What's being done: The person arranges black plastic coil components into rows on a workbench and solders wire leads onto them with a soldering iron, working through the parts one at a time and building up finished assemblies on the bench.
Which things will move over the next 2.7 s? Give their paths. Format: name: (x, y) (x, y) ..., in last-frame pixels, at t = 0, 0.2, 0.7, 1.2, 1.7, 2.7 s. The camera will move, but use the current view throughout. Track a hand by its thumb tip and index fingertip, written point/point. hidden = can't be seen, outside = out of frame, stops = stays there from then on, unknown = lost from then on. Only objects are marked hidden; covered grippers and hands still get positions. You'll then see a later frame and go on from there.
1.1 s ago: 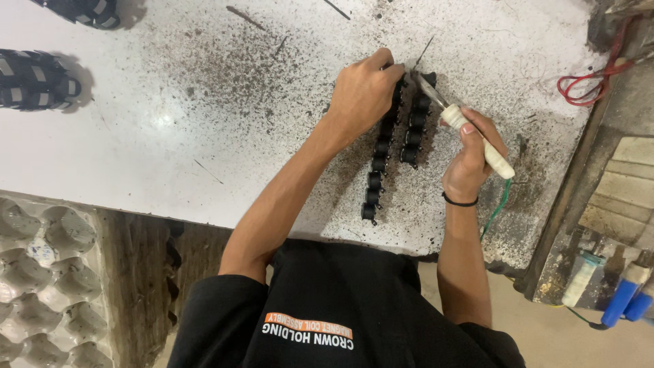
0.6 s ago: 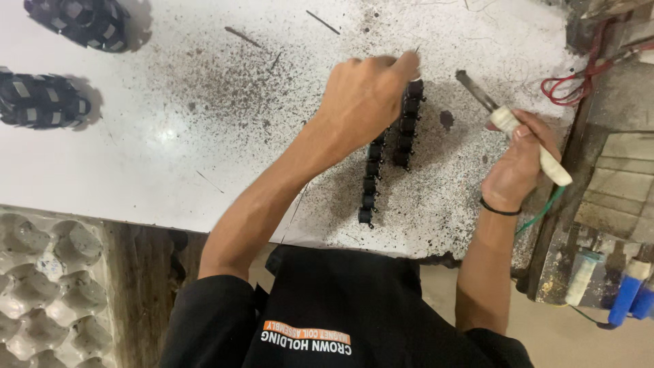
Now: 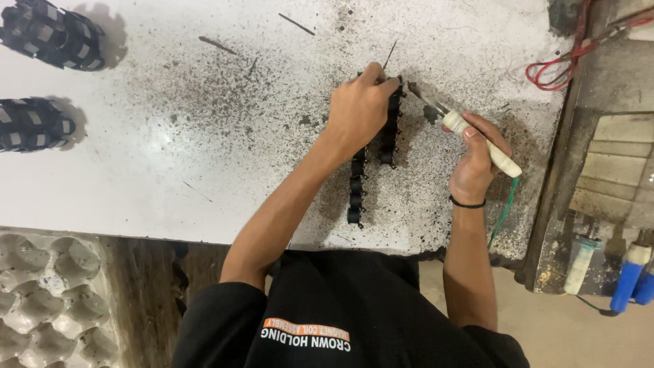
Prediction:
soldering iron with white handle: (461, 126) (458, 125) (460, 125) (463, 126) (460, 124) (457, 147)
left hand: (380, 91)/(393, 83) (386, 90)/(396, 83) (390, 87)/(395, 85) (391, 84)/(398, 82) (389, 85)/(397, 83) (382, 107)/(394, 100)
right hand: (471, 133)/(467, 119) (469, 132)/(465, 117) (470, 131)/(463, 115) (474, 131)/(468, 118) (473, 131)/(469, 116) (467, 153)/(461, 138)

